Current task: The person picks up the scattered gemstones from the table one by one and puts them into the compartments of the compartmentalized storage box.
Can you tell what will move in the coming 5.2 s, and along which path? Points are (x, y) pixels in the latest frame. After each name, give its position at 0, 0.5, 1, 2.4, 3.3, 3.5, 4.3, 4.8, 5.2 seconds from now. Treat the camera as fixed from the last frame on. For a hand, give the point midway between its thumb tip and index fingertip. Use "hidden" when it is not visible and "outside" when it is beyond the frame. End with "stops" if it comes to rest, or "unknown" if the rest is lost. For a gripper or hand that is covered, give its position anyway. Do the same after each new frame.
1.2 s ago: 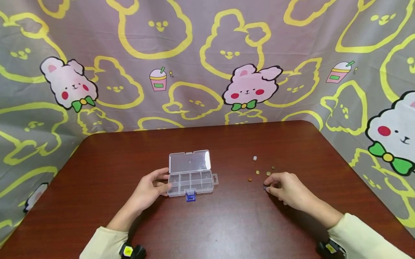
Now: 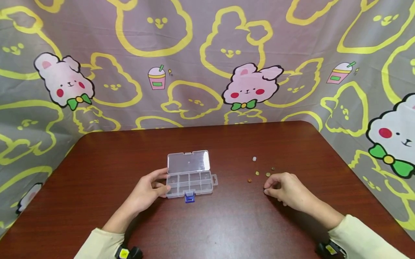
small blue gemstone: (265, 189) (261, 188) (252, 186) hidden hidden hidden hidden hidden hidden
right hand: (266, 192) (262, 189) (253, 188) (223, 181) (207, 179) (204, 179) (188, 179) (179, 179) (174, 177)

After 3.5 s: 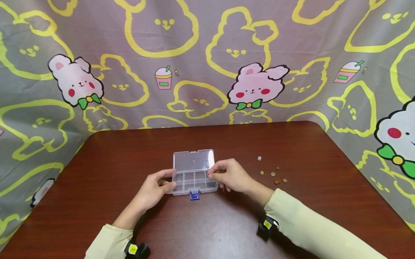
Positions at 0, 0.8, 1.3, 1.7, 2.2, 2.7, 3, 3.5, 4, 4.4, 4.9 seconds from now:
right hand: (209, 177) (193, 177) (185, 177) (180, 175) (178, 174) (188, 172) (197, 172) (222, 171) (241, 175) (253, 179) (254, 181)

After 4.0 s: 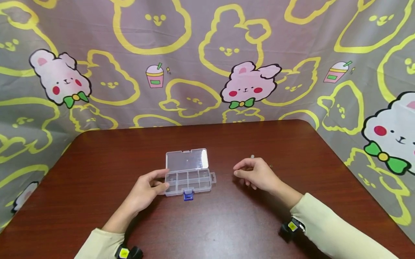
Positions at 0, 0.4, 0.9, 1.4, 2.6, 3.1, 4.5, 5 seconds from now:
small round orange gemstone: (247, 179) (247, 179) (247, 179) (247, 178) (246, 177) (243, 175) (227, 171) (219, 170)
right hand: (234, 174) (246, 178) (248, 180) (247, 180) (246, 180) (244, 178) (227, 172) (219, 172)

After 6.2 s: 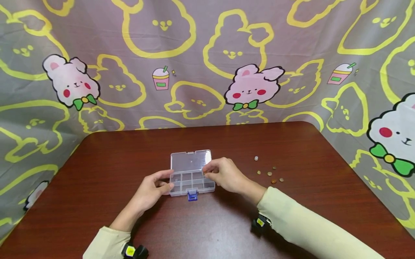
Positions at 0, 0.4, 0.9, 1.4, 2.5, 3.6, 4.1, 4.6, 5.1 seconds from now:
small round orange gemstone: (204, 173) (198, 173) (189, 174) (186, 175) (184, 180) stops
right hand: (203, 174) (196, 175) (188, 176) (185, 176) (208, 172) (266, 179) (277, 186) (279, 187) (280, 184)

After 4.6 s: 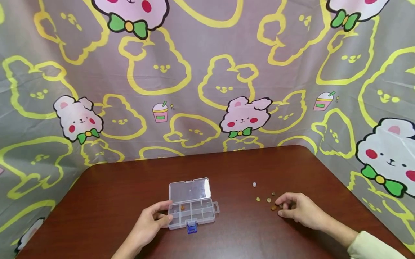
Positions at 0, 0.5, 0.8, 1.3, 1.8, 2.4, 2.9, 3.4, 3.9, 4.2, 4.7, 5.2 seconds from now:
small pale green gemstone: (281, 206) (281, 206) (280, 205) (279, 205) (279, 201) (262, 195) (245, 194) (232, 192) (221, 192) (215, 193) (206, 196) (198, 197)
right hand: (277, 210) (279, 207) (277, 206) (280, 207) (280, 204) (263, 198) (246, 196) (233, 195) (221, 194) (215, 196) (205, 198) (198, 200)

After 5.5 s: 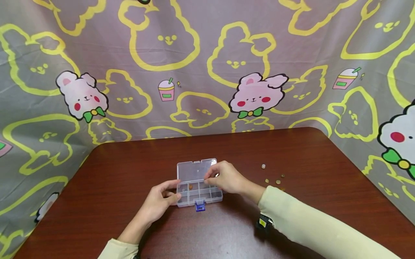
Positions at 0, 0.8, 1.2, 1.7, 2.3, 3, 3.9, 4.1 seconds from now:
right hand: (204, 183) (220, 180) (239, 181) (265, 183) (285, 178) stops

